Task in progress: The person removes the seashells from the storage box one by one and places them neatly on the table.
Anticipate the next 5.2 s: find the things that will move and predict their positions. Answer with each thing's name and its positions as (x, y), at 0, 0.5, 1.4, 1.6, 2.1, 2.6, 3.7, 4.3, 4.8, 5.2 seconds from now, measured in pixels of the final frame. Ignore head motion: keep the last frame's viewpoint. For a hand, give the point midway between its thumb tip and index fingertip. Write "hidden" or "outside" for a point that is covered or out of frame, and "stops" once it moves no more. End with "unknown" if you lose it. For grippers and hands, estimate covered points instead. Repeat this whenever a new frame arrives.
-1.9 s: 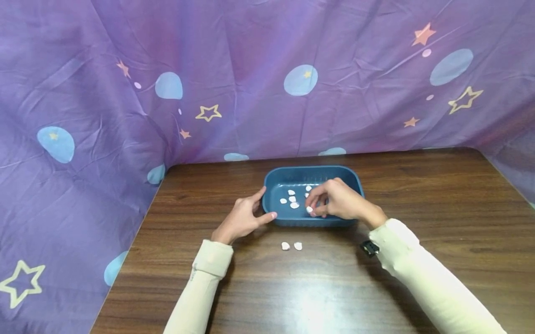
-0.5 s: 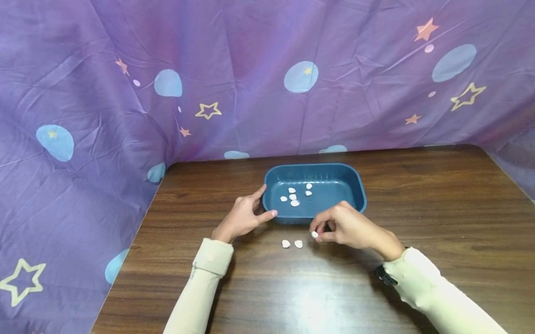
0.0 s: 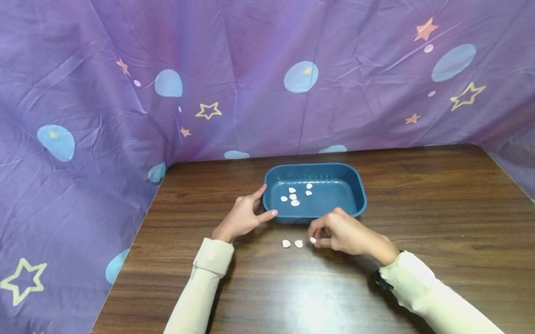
right hand: (319, 240) (317, 243) (322, 241) (322, 239) (320, 241) (322, 242) (316, 233) (312, 219) (306, 208) (304, 206)

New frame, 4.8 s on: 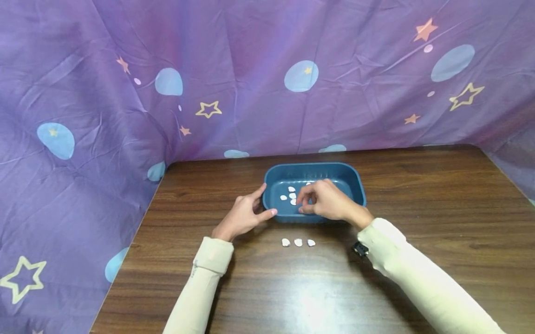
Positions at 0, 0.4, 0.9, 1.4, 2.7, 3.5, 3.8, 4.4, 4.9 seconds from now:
larger round white seashell: (293, 201) (293, 201) (293, 201) (293, 201) (296, 206) (296, 200) (298, 201) (305, 209) (314, 218)
right hand: (305, 207) (304, 206) (303, 204) (301, 204) (303, 204) (303, 199) (303, 200) (310, 210) (320, 219)

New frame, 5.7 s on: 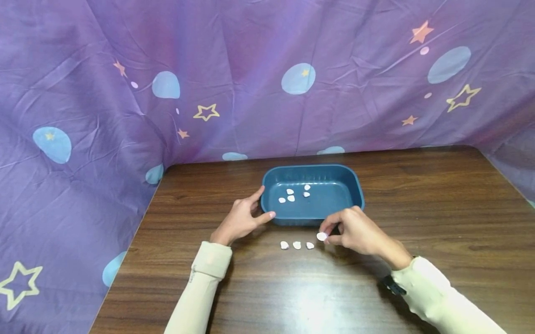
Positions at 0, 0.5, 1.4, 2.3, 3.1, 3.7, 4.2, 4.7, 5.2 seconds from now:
right hand: (328, 237) (331, 246) (334, 244) (331, 239) (323, 206) (313, 188) (308, 183) (300, 186) (297, 191)

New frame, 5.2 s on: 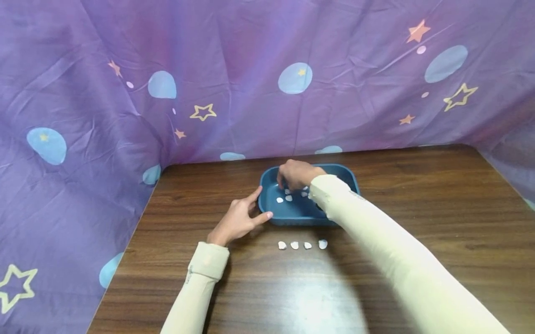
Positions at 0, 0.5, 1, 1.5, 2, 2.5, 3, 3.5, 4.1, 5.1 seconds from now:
white ridged seashell: (288, 191) (288, 191) (288, 192) (289, 191) (289, 191) (291, 194) (295, 201) (299, 207) (313, 214) (327, 223)
right hand: (295, 190) (295, 191) (296, 192) (297, 190) (298, 191) (299, 196) (301, 201) (306, 208) (318, 215) (333, 223)

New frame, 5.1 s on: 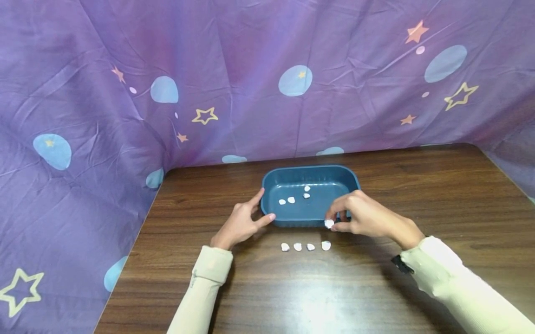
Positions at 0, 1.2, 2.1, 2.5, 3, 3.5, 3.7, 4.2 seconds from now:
white ridged seashell: (329, 224) (341, 241) stops
right hand: (335, 223) (345, 242) (345, 244) (345, 244) (343, 244) (330, 228) (325, 221) (320, 207)

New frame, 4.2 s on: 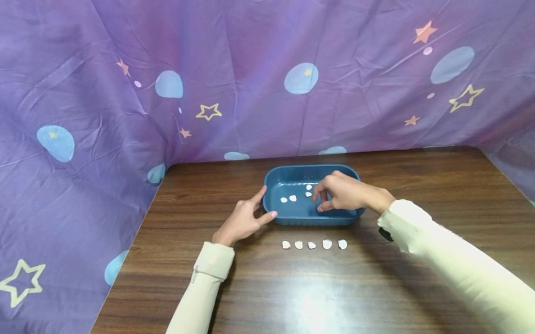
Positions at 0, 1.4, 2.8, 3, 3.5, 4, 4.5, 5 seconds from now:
right hand: (322, 206) (313, 185) (316, 186) (315, 186) (313, 185) (314, 194) (315, 191) (310, 186)

